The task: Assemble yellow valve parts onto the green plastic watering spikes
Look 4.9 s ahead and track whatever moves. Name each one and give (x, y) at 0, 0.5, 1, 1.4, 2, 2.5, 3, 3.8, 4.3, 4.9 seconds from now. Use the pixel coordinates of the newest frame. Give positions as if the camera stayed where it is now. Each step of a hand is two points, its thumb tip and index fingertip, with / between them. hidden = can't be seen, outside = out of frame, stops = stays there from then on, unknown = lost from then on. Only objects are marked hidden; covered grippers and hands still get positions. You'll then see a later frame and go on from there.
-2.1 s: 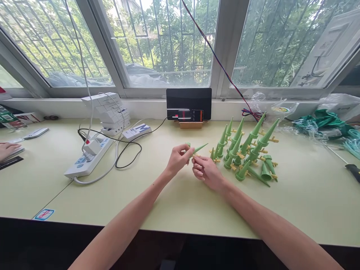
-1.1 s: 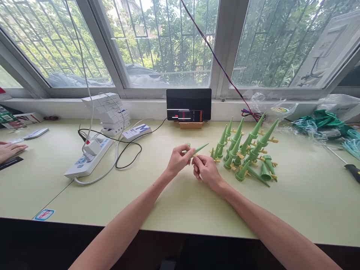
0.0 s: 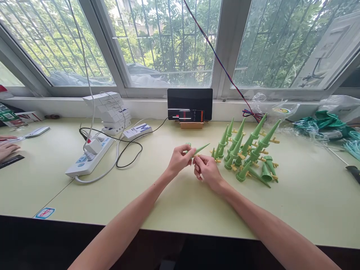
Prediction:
green plastic watering spike: (196, 151) (197, 152) (195, 152) (192, 155) (188, 166) stops
left hand: (198, 149)/(192, 157) (198, 149)/(192, 157) (198, 150)/(194, 156) (196, 151)/(195, 155) (188, 149)/(188, 154) (188, 150)/(188, 154) (189, 149)/(189, 155) stops
right hand: (194, 155)/(197, 165) (194, 155)/(197, 164) (195, 153)/(196, 163) (195, 155)/(196, 164) (196, 163)/(199, 172) (198, 161)/(196, 166) (203, 157)/(198, 156) (201, 159)/(199, 167) (203, 161)/(199, 166) (201, 161)/(197, 162)

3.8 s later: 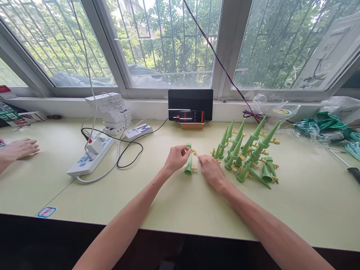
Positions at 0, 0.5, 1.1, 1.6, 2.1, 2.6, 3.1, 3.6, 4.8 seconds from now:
left hand: (190, 151)/(189, 157) (190, 151)/(189, 157) (191, 151)/(190, 157) (196, 152)/(194, 160) (200, 156)/(201, 159) (201, 156)/(200, 162) (201, 155)/(197, 161) (200, 153)/(194, 160) (197, 147)/(191, 157)
right hand: (201, 160)/(199, 167) (203, 162)/(199, 167) (201, 161)/(197, 163) (200, 155)/(196, 153) (197, 157)/(194, 156) (196, 157)/(197, 160) (195, 157)/(197, 159) (196, 156)/(195, 157) (198, 154)/(196, 161)

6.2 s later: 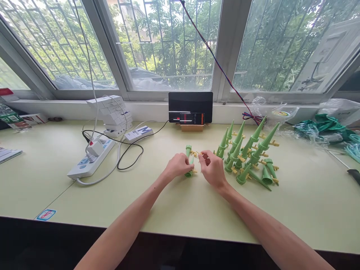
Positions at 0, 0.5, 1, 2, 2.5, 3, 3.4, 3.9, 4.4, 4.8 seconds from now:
green plastic watering spike: (190, 167) (190, 160) (187, 151) (190, 151) stops
left hand: (191, 167)/(185, 169) (193, 157)/(188, 162) (190, 147)/(188, 151) (193, 149)/(190, 152) (194, 150)/(193, 152) (195, 150)/(194, 155) stops
right hand: (200, 155)/(199, 158) (200, 156)/(199, 159) (200, 156)/(198, 159) (197, 157)/(195, 161) (197, 158)/(195, 161) (197, 157)/(196, 161) (197, 156)/(199, 166) (196, 159)/(195, 161) (196, 158)/(195, 164) (196, 158)/(197, 167)

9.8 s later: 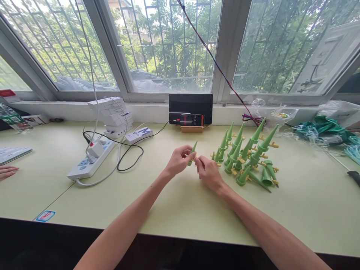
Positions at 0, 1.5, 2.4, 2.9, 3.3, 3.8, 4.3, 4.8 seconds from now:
green plastic watering spike: (192, 154) (191, 153) (192, 154) (191, 154) (190, 155) (190, 157) (188, 162) (189, 167)
right hand: (196, 158)/(197, 168) (194, 160)/(196, 163) (196, 159)/(198, 168) (195, 159)/(197, 167) (195, 159)/(197, 167) (195, 159)/(196, 168) (194, 160)/(194, 164) (189, 168)/(194, 167)

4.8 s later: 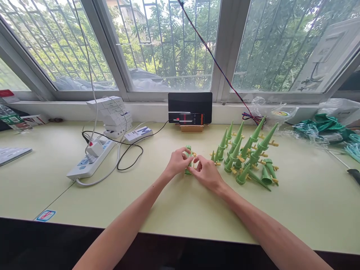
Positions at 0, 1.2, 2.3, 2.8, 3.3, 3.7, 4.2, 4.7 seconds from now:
green plastic watering spike: (188, 166) (195, 163) (201, 164) (206, 161) stops
green plastic watering spike: (188, 149) (188, 149) (188, 150) (186, 153) (183, 154) (185, 153) (183, 153) (186, 155)
left hand: (195, 158)/(192, 156) (196, 159)/(196, 160) (189, 152)/(188, 144) (187, 155)/(189, 148) (183, 156)/(186, 152) (185, 155)/(188, 153) (191, 149)/(190, 151) (190, 155)/(193, 150)
right hand: (189, 167)/(194, 166) (193, 167)/(195, 161) (199, 164)/(198, 164) (190, 168)/(191, 174) (190, 169)/(191, 175) stops

